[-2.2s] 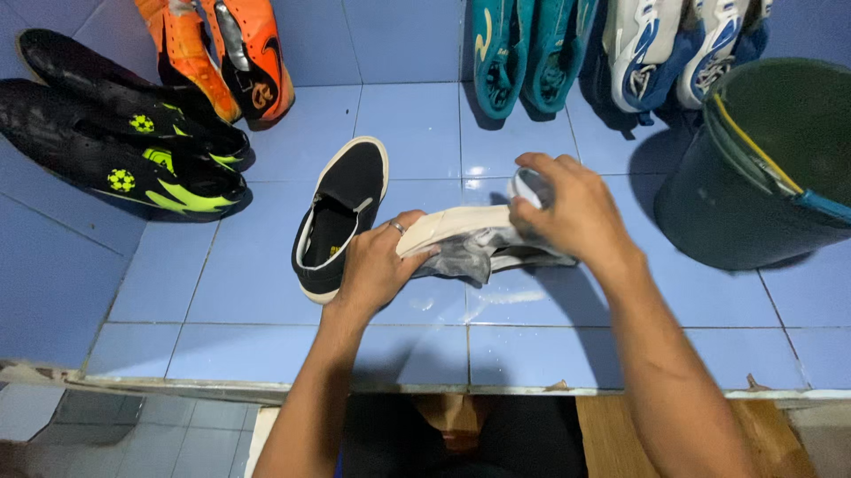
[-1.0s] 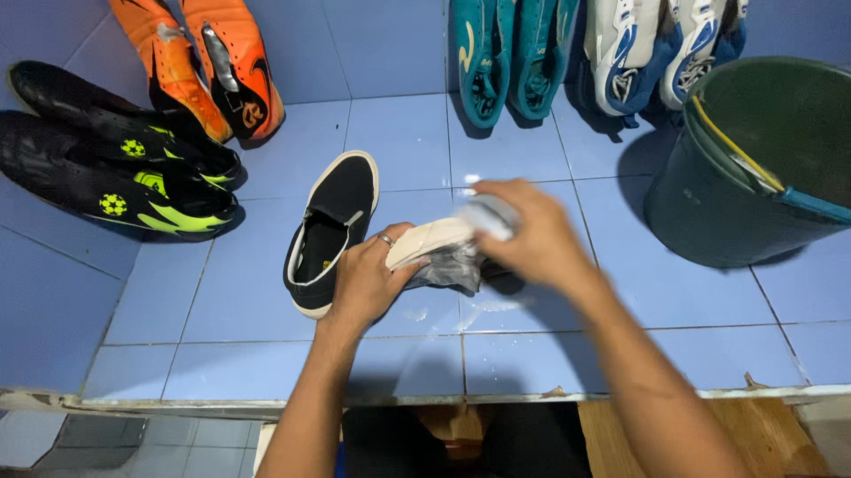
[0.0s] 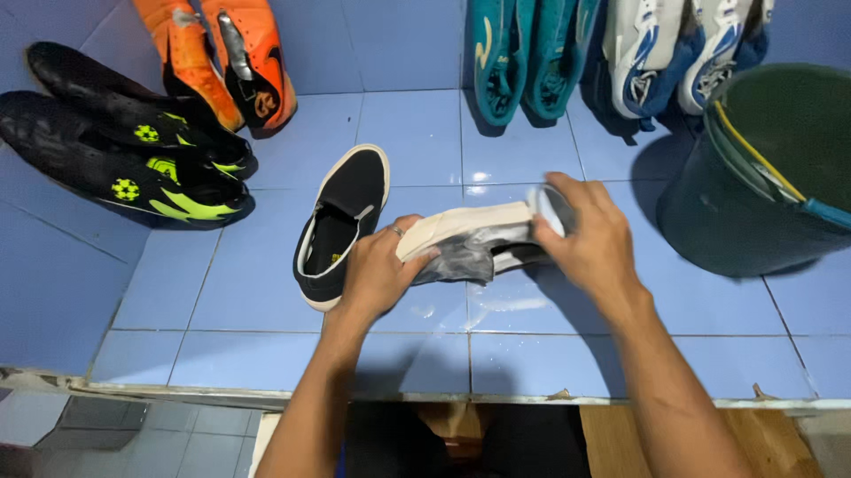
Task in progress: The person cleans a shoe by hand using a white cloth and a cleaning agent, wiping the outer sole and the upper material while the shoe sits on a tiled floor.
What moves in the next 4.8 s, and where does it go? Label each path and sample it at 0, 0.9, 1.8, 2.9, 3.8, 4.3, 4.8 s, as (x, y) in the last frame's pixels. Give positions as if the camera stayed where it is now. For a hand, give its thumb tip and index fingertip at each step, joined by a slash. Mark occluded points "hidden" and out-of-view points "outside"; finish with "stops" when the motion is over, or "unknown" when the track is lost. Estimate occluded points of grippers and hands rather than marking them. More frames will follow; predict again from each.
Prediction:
soapy black slip-on shoe with cream sole: (479, 240) (484, 236) (489, 234) (490, 235) (506, 220) (489, 229) (481, 228)
small white scrub brush: (551, 210) (535, 231) (539, 215) (539, 177) (437, 238) (464, 205) (470, 203)
right hand: (539, 231)/(549, 184) (523, 251)/(531, 211) (523, 236)/(534, 190) (527, 190)/(534, 161) (432, 261)/(428, 227) (454, 228)/(454, 187) (460, 221)/(464, 182)

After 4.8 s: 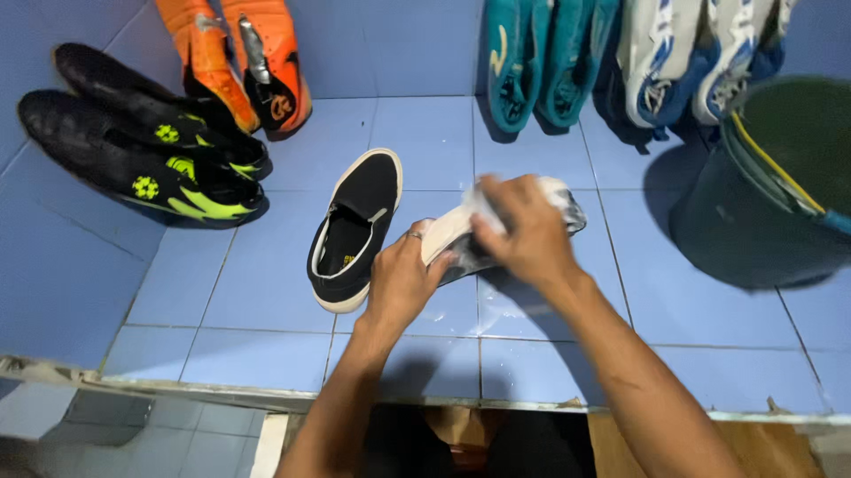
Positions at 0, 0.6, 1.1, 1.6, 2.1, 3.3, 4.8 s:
soapy black slip-on shoe with cream sole: (495, 235) (492, 235) (493, 226) (494, 236) (493, 243) (498, 240) (514, 245)
small white scrub brush: (485, 210) (484, 212) (477, 237) (495, 220) (520, 212) (574, 204) (546, 184)
left hand: (447, 264)/(432, 232) (452, 259)/(431, 222) (442, 253)/(425, 219) (444, 261)/(437, 228) (440, 266)/(434, 233) (441, 270)/(435, 235) (466, 293)/(470, 256)
right hand: (475, 227)/(480, 188) (475, 231)/(479, 195) (472, 254)/(476, 225) (489, 238)/(491, 207) (512, 233)/(516, 195) (552, 219)/(561, 180) (536, 203)/(538, 169)

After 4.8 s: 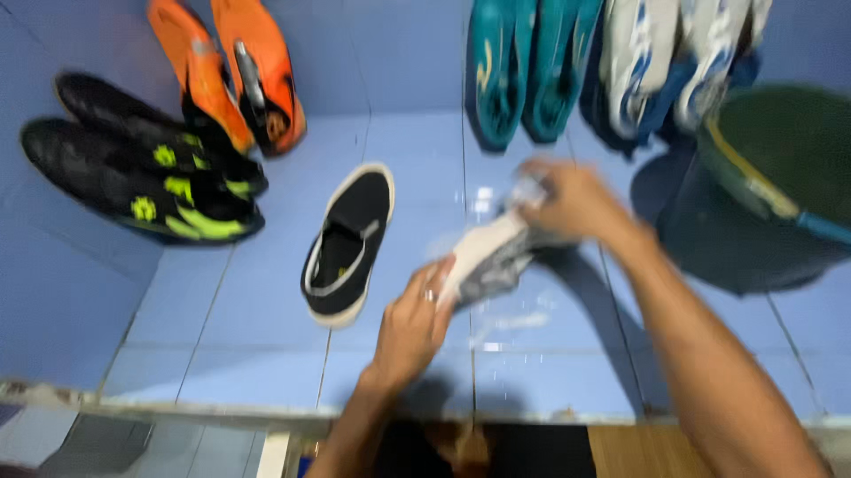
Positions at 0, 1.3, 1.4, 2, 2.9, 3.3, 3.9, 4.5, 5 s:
soapy black slip-on shoe with cream sole: (497, 252) (494, 257) (494, 257) (488, 258) (488, 266) (491, 258) (488, 255) (488, 255) (482, 241)
small white scrub brush: (529, 193) (517, 203) (519, 202) (518, 202) (519, 208) (531, 200) (523, 201) (536, 215) (499, 237)
left hand: (453, 300)/(456, 264) (456, 304)/(461, 269) (458, 305)/(463, 271) (451, 302)/(459, 268) (450, 304)/(457, 269) (451, 299)/(457, 263) (449, 298)/(455, 261) (448, 295)/(452, 256) (439, 275)/(432, 242)
right hand: (520, 211)/(521, 178) (510, 229)/(504, 190) (510, 225)/(502, 185) (514, 228)/(500, 183) (512, 234)/(506, 187) (519, 225)/(523, 176) (512, 222)/(512, 175) (522, 233)/(532, 188) (489, 257)/(493, 217)

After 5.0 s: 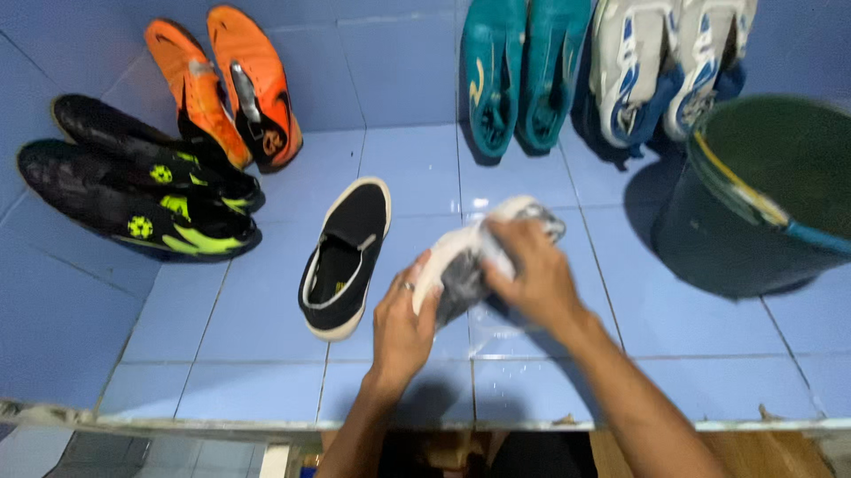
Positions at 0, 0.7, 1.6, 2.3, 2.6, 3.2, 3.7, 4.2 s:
soapy black slip-on shoe with cream sole: (479, 255) (507, 261) (490, 273) (489, 278) (487, 278) stops
small white scrub brush: (496, 251) (533, 276) (561, 268) (529, 303) (538, 304) (550, 288) (528, 300) (519, 272)
left hand: (436, 290)/(429, 257) (469, 274)/(481, 247) (499, 289)/(487, 285) (488, 269)/(480, 286) (489, 270)/(479, 288) (482, 268)/(481, 283) (482, 272)/(478, 290) (484, 276)/(475, 294)
right hand: (486, 271)/(489, 231) (523, 301)/(521, 254) (548, 291)/(555, 251) (521, 329)/(513, 290) (530, 328)/(524, 291) (543, 309)/(543, 265) (522, 324)/(513, 282) (512, 297)/(503, 254)

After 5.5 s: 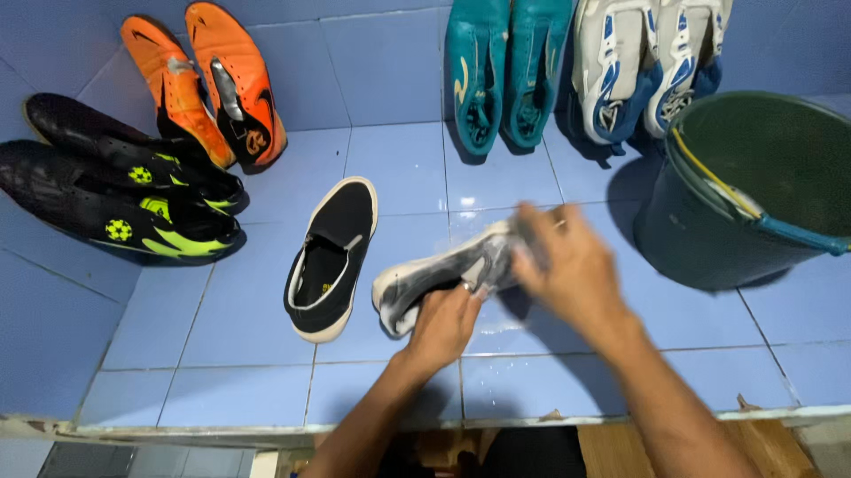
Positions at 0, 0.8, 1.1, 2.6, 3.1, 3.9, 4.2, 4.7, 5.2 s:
soapy black slip-on shoe with cream sole: (459, 272) (461, 268) (460, 280) (441, 287) (443, 277) (433, 291) (431, 292) (429, 290) (435, 283)
small white scrub brush: (528, 242) (546, 232) (560, 231) (533, 269) (546, 258) (510, 280) (499, 272) (509, 272) (522, 279)
left hand: (478, 298)/(472, 317) (471, 273)/(476, 298) (477, 296)/(486, 322) (478, 281)/(481, 308) (463, 291)/(464, 307) (472, 288)/(474, 307) (475, 286)/(477, 303) (478, 285)/(480, 297) (486, 275)/(483, 293)
right hand: (516, 257)/(522, 216) (526, 257)/(536, 211) (545, 247)/(558, 199) (513, 287)/(523, 243) (536, 263)/(562, 227) (489, 300)/(495, 252) (489, 293)/(488, 244) (496, 295)/(496, 250) (504, 297)/(507, 254)

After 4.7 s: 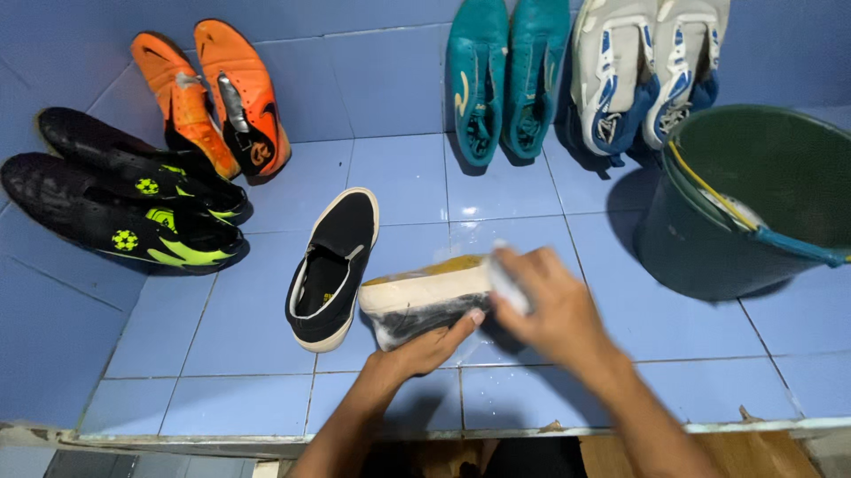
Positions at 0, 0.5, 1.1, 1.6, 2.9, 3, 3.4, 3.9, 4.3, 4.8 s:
soapy black slip-on shoe with cream sole: (428, 300) (434, 293) (438, 290) (452, 280) (465, 280) (466, 281) (464, 282) (463, 275) (467, 267) (473, 262)
small white scrub brush: (508, 283) (521, 290) (534, 289) (506, 285) (487, 288) (507, 268) (486, 286) (502, 275) (501, 299) (493, 312)
left hand: (476, 296)/(479, 308) (484, 286)/(482, 303) (483, 287)/(478, 320) (460, 286)/(478, 303) (426, 275)/(494, 272) (434, 271)/(481, 265) (422, 276)/(491, 261) (437, 241)/(465, 248) (416, 253)/(478, 241) (397, 241)/(477, 229)
right hand: (495, 306)/(495, 261) (503, 308)/(506, 265) (514, 305)/(526, 261) (487, 302)/(493, 261) (475, 302)/(473, 264) (496, 284)/(499, 246) (470, 307)/(478, 264) (489, 297)/(504, 251) (491, 320)/(498, 272) (486, 336)/(487, 293)

